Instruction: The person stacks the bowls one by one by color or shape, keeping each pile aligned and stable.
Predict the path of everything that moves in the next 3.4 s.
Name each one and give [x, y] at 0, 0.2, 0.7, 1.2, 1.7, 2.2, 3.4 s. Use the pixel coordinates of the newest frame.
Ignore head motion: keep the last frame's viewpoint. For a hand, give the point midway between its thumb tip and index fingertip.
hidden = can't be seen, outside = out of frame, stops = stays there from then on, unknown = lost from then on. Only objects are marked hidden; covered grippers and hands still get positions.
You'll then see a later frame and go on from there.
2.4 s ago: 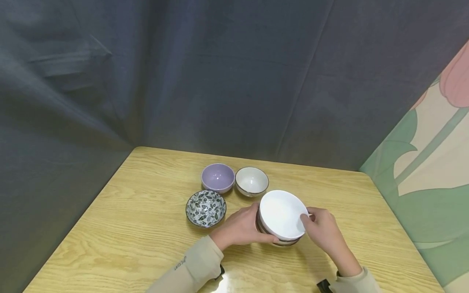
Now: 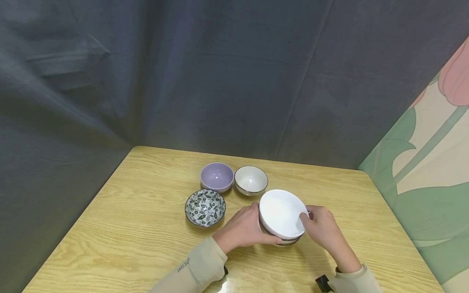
large white bowl: [283, 214] [283, 214] [283, 214] [283, 214] [283, 214] [290, 215] [293, 214]
left hand: [278, 222] [278, 222] [279, 213] [268, 201] [268, 202] [275, 203] [203, 170]
right hand: [306, 213] [306, 213] [308, 212] [308, 212] [308, 211] [313, 212] [259, 211]

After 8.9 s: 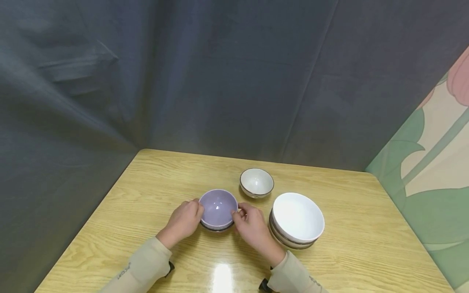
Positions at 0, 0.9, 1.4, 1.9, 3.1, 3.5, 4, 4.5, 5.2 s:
left hand: [205, 210] [207, 210] [207, 206] [207, 208] [210, 198] [208, 202] stops

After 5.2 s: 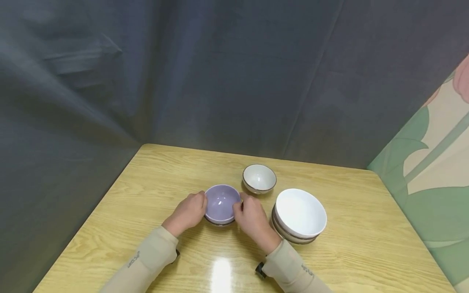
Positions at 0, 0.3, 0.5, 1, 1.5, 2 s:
right hand: [243, 201] [243, 201] [242, 202] [243, 205] [248, 184] unknown

